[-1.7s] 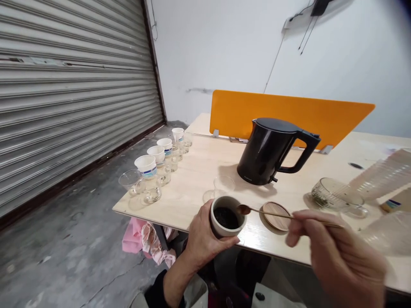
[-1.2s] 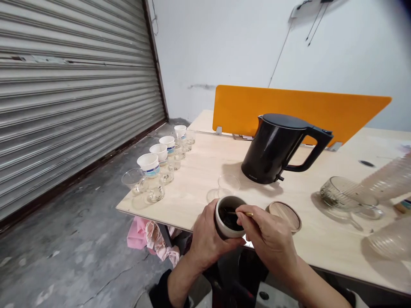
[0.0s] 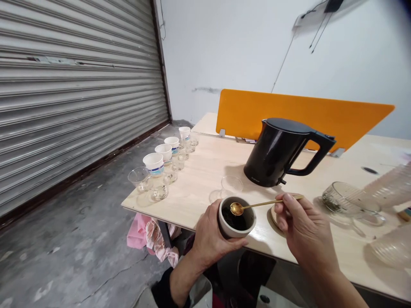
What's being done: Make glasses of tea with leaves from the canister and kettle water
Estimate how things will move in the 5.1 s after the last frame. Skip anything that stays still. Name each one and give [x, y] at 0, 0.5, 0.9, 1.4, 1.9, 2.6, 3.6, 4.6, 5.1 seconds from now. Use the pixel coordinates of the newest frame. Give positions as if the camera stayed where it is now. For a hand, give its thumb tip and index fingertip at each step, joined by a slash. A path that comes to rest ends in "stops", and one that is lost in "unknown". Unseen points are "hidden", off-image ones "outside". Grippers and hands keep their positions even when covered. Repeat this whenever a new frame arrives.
beige ceramic tea canister: [236, 219] [237, 218] [237, 218] [236, 219] [234, 220] [238, 222] [226, 224] [226, 157] [227, 164]
round wooden lid: [274, 216] [274, 216] [274, 216] [274, 216] [274, 216] [283, 221] [230, 219] [229, 147] [230, 156]
long gold spoon: [263, 204] [268, 200] [263, 177] [290, 180] [351, 199] [358, 206] stops
left hand: [246, 239]/[225, 199] [246, 240]/[225, 200] [246, 240]/[226, 200] [244, 238]/[226, 201] [240, 236]/[223, 202] [246, 243]/[227, 203] [241, 234]/[226, 200] [235, 163]/[224, 148] [235, 171]/[225, 155]
right hand: [285, 194]/[278, 198] [284, 190]/[282, 194] [279, 171]/[275, 176] [320, 176]/[311, 180] [369, 195]/[360, 197] [276, 223]/[280, 205] [223, 225]/[223, 197] [284, 226]/[277, 212] [248, 210]/[247, 197]

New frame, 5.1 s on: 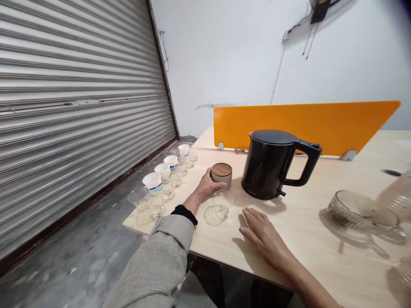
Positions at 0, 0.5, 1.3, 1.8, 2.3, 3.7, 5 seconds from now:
black electric kettle: [267, 165] [267, 165] [267, 165] [269, 168] [291, 206] [291, 219] [278, 213]
left hand: [227, 185]/[219, 168] [227, 184]/[219, 167] [209, 168]/[201, 158] [247, 252]/[243, 222] [279, 238]/[251, 196] [258, 237]/[265, 218] [246, 231]/[257, 216]
right hand: [241, 226]/[241, 211] [227, 214]/[227, 203] [305, 183]/[320, 172] [302, 158]/[306, 167] unknown

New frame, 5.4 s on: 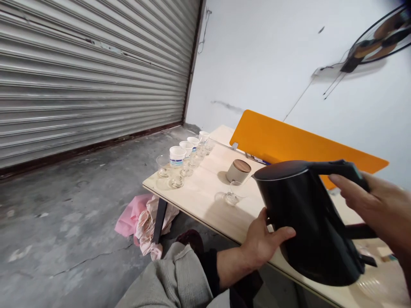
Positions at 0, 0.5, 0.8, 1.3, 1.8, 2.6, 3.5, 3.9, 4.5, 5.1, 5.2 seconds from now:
black electric kettle: [305, 222] [292, 192] [287, 181] stops
left hand: [298, 231]/[281, 210] [262, 227]/[258, 209] [227, 196]/[224, 188] [226, 197]/[224, 189] [226, 200]/[224, 188] [231, 205]/[228, 186] [220, 198]/[220, 188] [223, 198]/[221, 188] unknown

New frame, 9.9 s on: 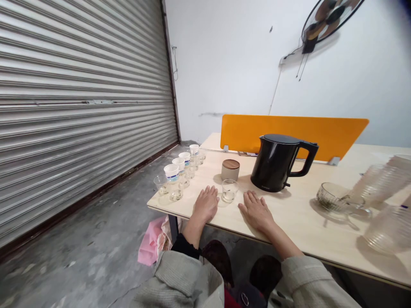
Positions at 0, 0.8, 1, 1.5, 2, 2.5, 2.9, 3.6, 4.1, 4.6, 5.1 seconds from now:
long gold spoon: [342, 199] [342, 199] [342, 199] [342, 199] [338, 200] [284, 191] [239, 184] [235, 186] [250, 179] [346, 182] [339, 196]

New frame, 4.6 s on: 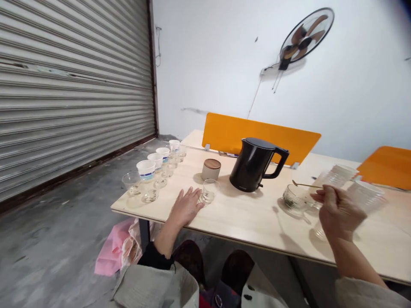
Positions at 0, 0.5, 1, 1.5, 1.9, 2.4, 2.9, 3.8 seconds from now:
long gold spoon: [310, 186] [300, 196] [306, 200] stops
right hand: [328, 188]/[319, 187] [307, 192]/[304, 192] [235, 202]/[238, 191] [217, 203]/[221, 193] stops

